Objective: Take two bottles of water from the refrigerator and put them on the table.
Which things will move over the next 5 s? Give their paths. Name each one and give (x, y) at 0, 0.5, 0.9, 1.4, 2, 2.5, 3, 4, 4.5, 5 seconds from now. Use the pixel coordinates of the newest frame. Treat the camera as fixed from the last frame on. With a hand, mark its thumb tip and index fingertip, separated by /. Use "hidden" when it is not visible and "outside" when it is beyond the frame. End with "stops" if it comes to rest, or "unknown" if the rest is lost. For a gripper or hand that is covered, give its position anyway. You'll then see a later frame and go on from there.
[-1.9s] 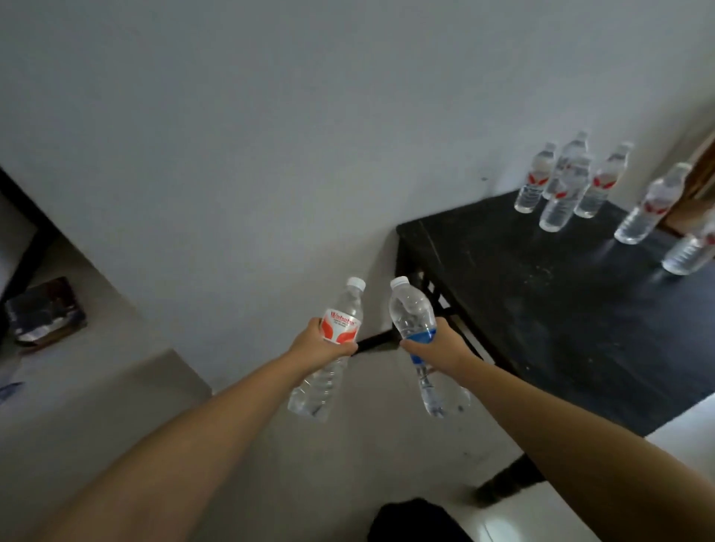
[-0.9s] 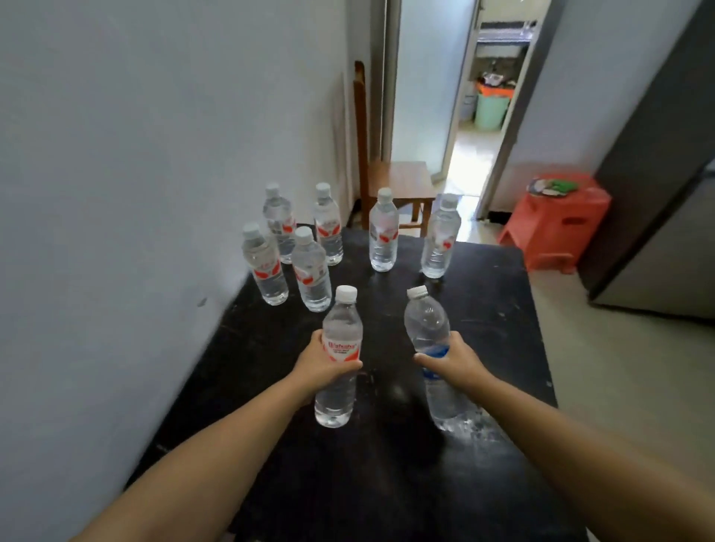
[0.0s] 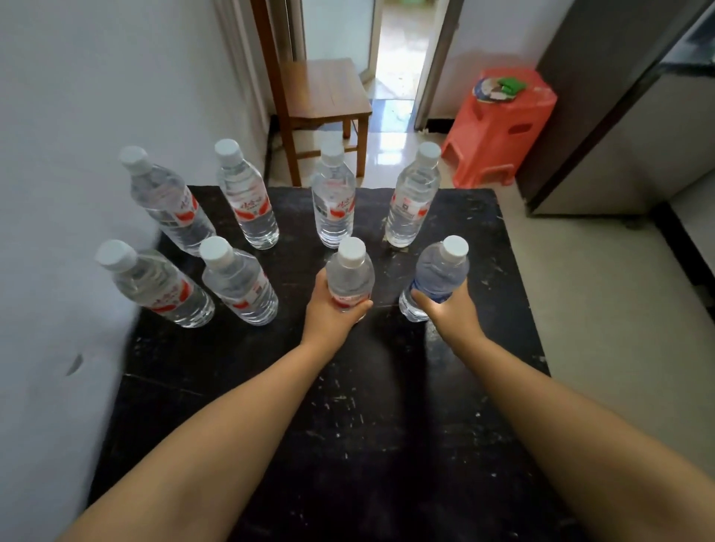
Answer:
left hand: (370, 303)/(339, 266) (333, 318)/(306, 291) (281, 414)/(285, 406) outside unknown
right hand: (411, 292)/(444, 262) (427, 331)/(433, 324) (386, 391)/(380, 394) outside unknown

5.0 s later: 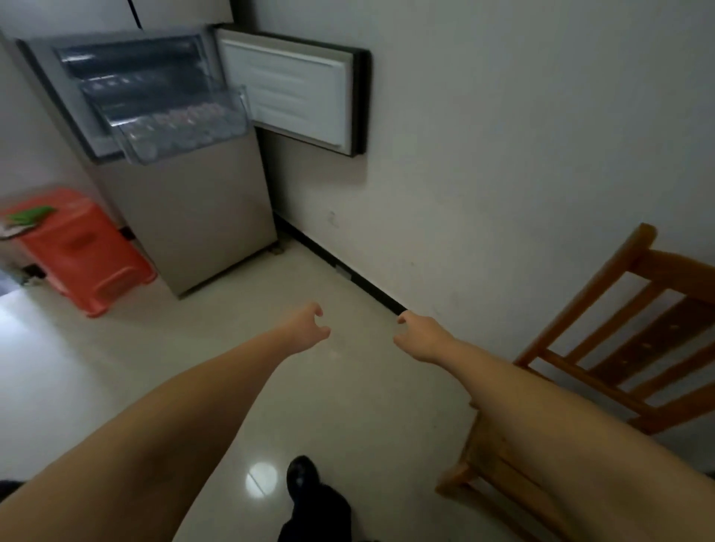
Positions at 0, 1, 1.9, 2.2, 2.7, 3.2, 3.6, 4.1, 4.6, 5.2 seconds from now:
clear water bottle with red and white label: hidden (210, 127) (210, 127) (210, 127) (211, 127) (211, 132) (197, 119) (186, 93) (213, 80) (308, 136)
clear water bottle with red and white label: hidden (227, 125) (227, 125) (227, 125) (225, 128) (225, 129) (217, 119) (207, 93) (246, 84) (342, 148)
left hand: (328, 330)/(318, 317) (221, 158)/(212, 157) (192, 72)/(190, 71) (204, 97)/(202, 104) (211, 107)/(199, 116) (214, 120)/(189, 125) (193, 98)/(179, 108) (181, 66)/(192, 80) (211, 55)/(221, 70) (313, 117)/(319, 123)
right hand: (395, 334)/(399, 319) (267, 158)/(270, 157) (213, 69)/(216, 71) (215, 98)/(223, 100) (219, 123)/(223, 125) (216, 119)/(223, 122) (207, 102)/(213, 108) (187, 63)/(191, 84) (229, 53)/(232, 72) (331, 124)/(341, 134)

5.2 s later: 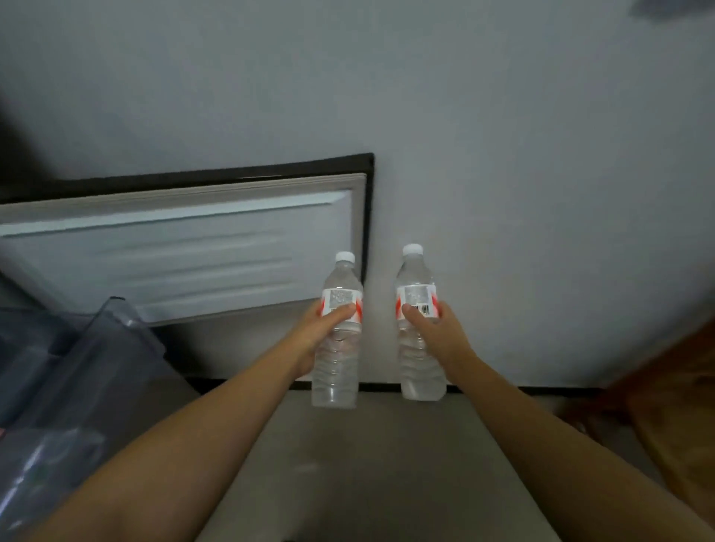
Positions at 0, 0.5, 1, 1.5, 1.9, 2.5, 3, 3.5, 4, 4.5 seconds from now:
clear water bottle with red and white label: (338, 332) (556, 409) outside outside outside hidden hidden hidden hidden hidden
clear water bottle with red and white label: (419, 324) (667, 461) outside outside hidden hidden hidden hidden hidden hidden
left hand: (356, 309)/(354, 305) (601, 403)/(578, 384) outside outside outside unknown
right hand: (402, 306)/(409, 306) (655, 426)/(671, 426) outside outside unknown

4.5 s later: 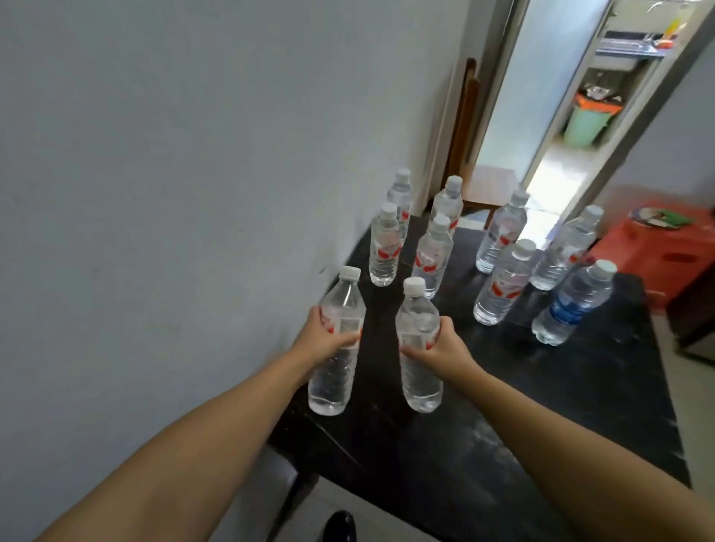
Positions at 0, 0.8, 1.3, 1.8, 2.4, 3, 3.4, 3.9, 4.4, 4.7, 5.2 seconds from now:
clear water bottle with red and white label: (336, 342) (359, 302) (356, 303) (356, 303) (356, 303) hidden hidden hidden hidden hidden hidden
clear water bottle with red and white label: (419, 345) (418, 320) (411, 323) (411, 323) (411, 323) hidden hidden hidden hidden hidden hidden
left hand: (359, 336)/(337, 312) (371, 312)/(358, 281) (359, 319)/(333, 288) (292, 386)/(283, 381) outside unknown
right hand: (400, 347)/(425, 324) (397, 319)/(428, 299) (408, 342)/(450, 333) (370, 370)/(370, 375) outside unknown

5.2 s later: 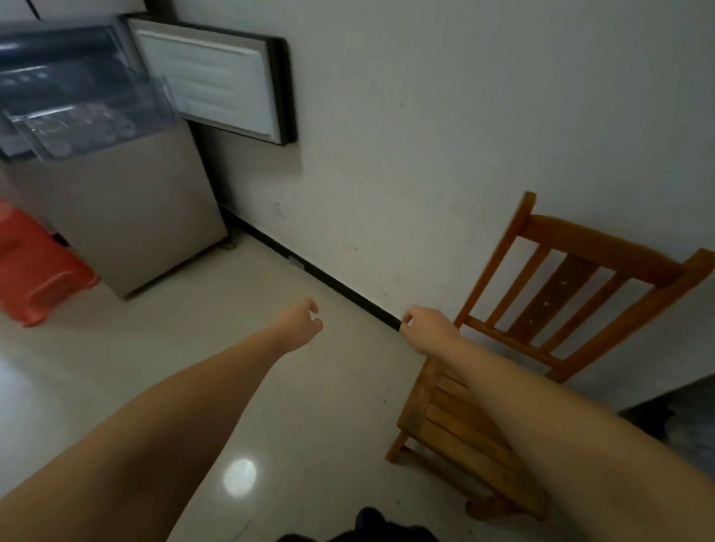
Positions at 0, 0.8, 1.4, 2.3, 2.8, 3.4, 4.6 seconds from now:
clear water bottle with red and white label: hidden (98, 128) (98, 128) (98, 128) (101, 130) (107, 133) (111, 66)
clear water bottle with red and white label: hidden (119, 124) (119, 124) (119, 124) (121, 127) (128, 127) (145, 67)
left hand: (318, 320)/(314, 311) (152, 224)/(151, 224) (79, 181)/(80, 184) (72, 83)/(77, 88) (97, 109)/(91, 115) (110, 112)/(95, 124) (106, 42)/(119, 56)
right hand: (402, 323)/(403, 328) (219, 213)/(223, 219) (133, 169)/(136, 175) (91, 70)/(92, 74) (103, 116)/(119, 123) (109, 114)/(121, 124) (117, 37)/(126, 57)

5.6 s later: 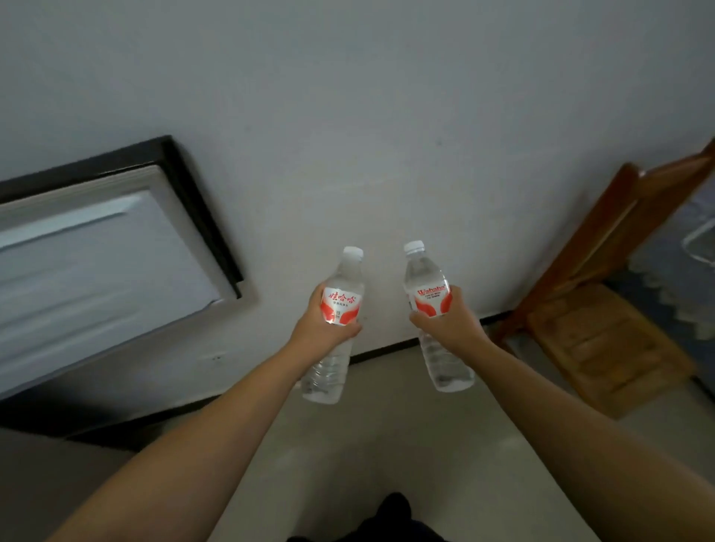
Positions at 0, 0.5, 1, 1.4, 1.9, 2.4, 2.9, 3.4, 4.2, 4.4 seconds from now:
clear water bottle with red and white label: (334, 325) (483, 291) (639, 298) outside outside outside hidden hidden hidden hidden
clear water bottle with red and white label: (437, 316) (586, 344) outside outside outside outside hidden hidden hidden hidden
left hand: (362, 326)/(338, 284) (511, 302)/(500, 263) (667, 313)/(686, 279) outside outside outside unknown
right hand: (408, 312)/(433, 293) (568, 322)/(608, 320) outside outside outside outside unknown

